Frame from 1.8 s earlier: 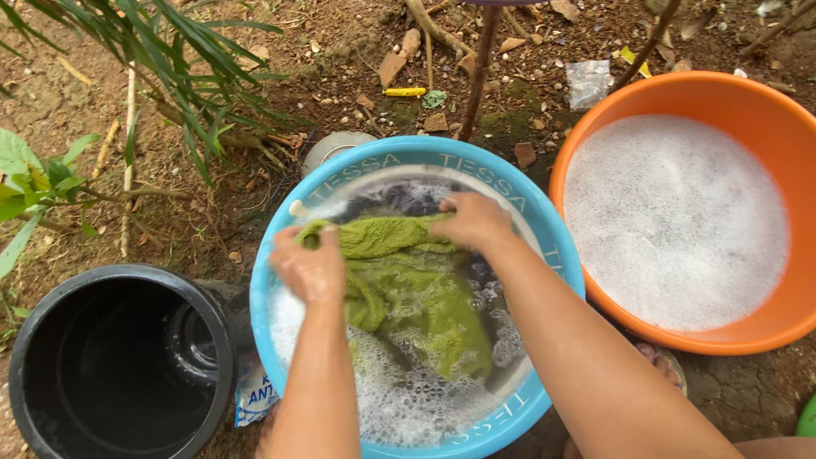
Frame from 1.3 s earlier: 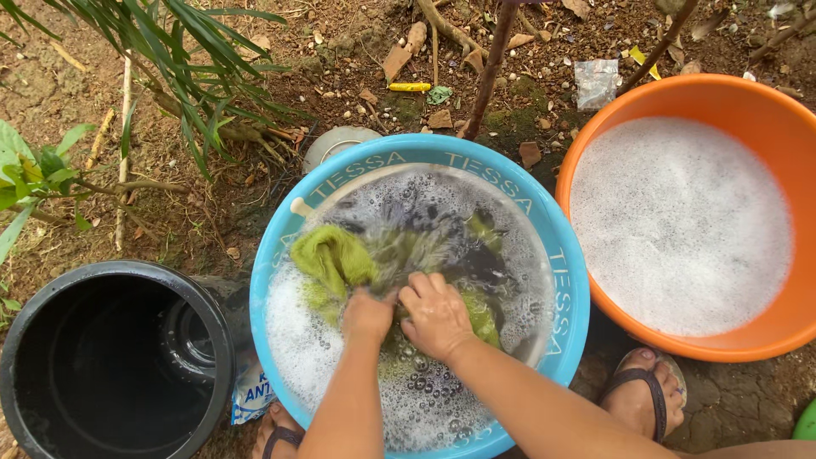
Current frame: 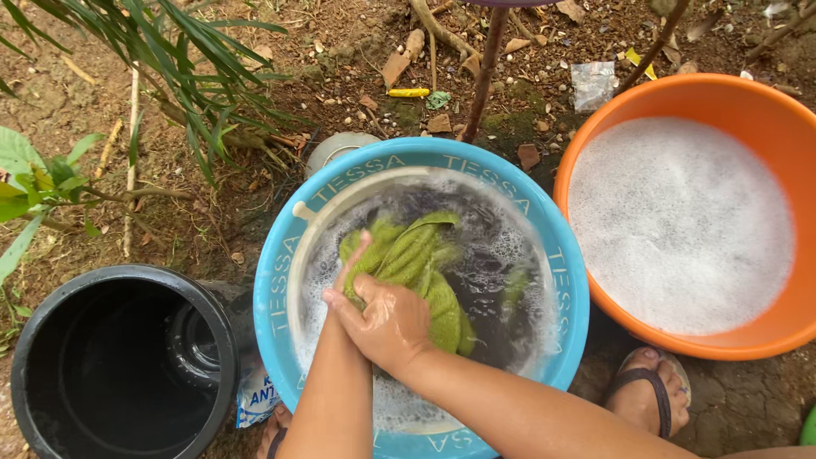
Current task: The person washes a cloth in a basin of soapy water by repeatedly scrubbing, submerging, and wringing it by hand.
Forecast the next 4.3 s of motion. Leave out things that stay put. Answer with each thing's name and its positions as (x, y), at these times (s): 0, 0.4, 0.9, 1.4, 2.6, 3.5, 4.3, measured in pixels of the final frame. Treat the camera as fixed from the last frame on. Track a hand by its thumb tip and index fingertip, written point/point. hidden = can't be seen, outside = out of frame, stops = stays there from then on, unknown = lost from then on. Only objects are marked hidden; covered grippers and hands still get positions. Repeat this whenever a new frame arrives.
green cloth: (408, 274) (406, 262) (393, 265) (406, 285) (408, 287) (413, 285) (450, 224)
left hand: (351, 254)/(371, 236) (383, 239)/(396, 233) (337, 214)/(337, 208) (404, 282)/(379, 253) (382, 250)/(387, 261) (385, 324)/(373, 298) (444, 254)/(431, 226)
right hand: (337, 287)/(370, 305) (393, 227)/(401, 259) (433, 200)/(451, 199) (436, 300)/(431, 260) (381, 247)/(396, 265) (470, 301)/(482, 264) (462, 87)/(447, 111)

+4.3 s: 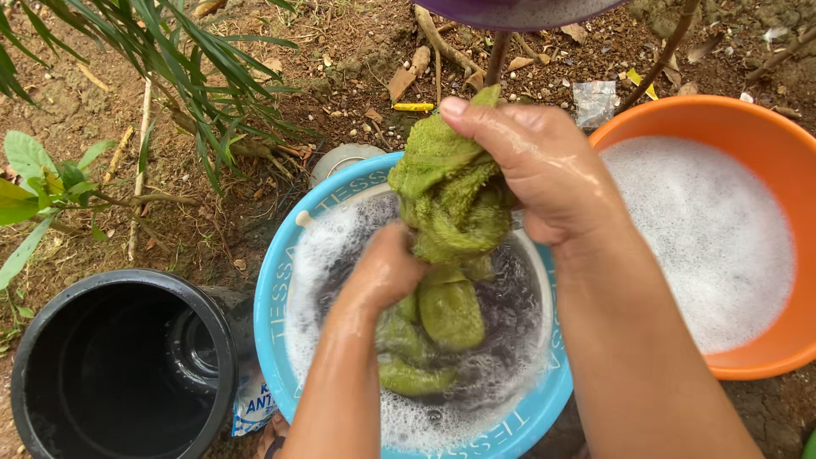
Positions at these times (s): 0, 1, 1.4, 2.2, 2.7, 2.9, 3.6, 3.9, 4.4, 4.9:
green cloth: (446, 236) (407, 320) (405, 335) (402, 269) (414, 319) (415, 351) (395, 307) (378, 268) (414, 341) (409, 349)
left hand: (440, 266)/(428, 239) (380, 320)/(369, 278) (379, 319)/(366, 298) (378, 200)/(353, 177) (403, 329)/(376, 272) (388, 344)/(381, 309) (412, 264)/(397, 237) (334, 170)/(345, 169) (373, 296)/(378, 278) (376, 276)/(374, 271)
right hand: (457, 112)/(444, 132) (445, 299)/(421, 254) (450, 309)/(452, 275) (415, 168)/(395, 178) (417, 283)/(400, 267) (428, 310)/(419, 293) (388, 247)/(384, 228) (402, 249)/(403, 235) (417, 306)/(408, 275) (452, 312)/(451, 277)

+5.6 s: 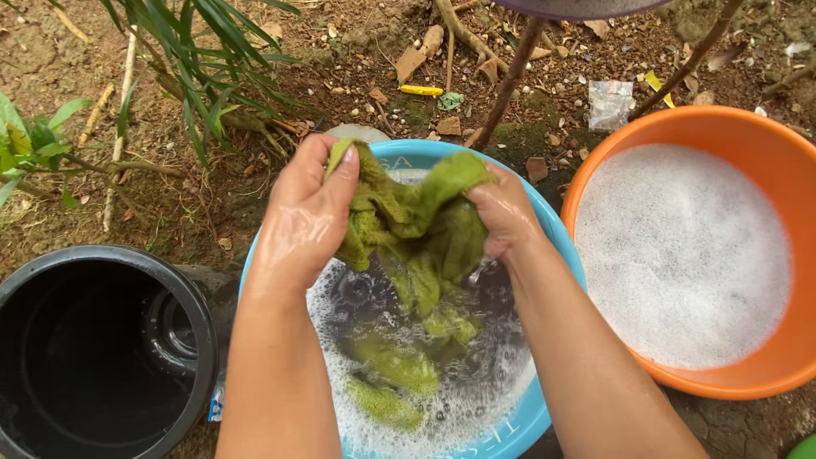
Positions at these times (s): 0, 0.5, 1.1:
green cloth: (414, 249) (411, 318) (416, 322)
left hand: (356, 149)/(365, 148) (398, 308)/(398, 276) (394, 337)/(376, 311)
right hand: (447, 182)/(442, 169) (432, 295)/(392, 268) (431, 314)/(426, 293)

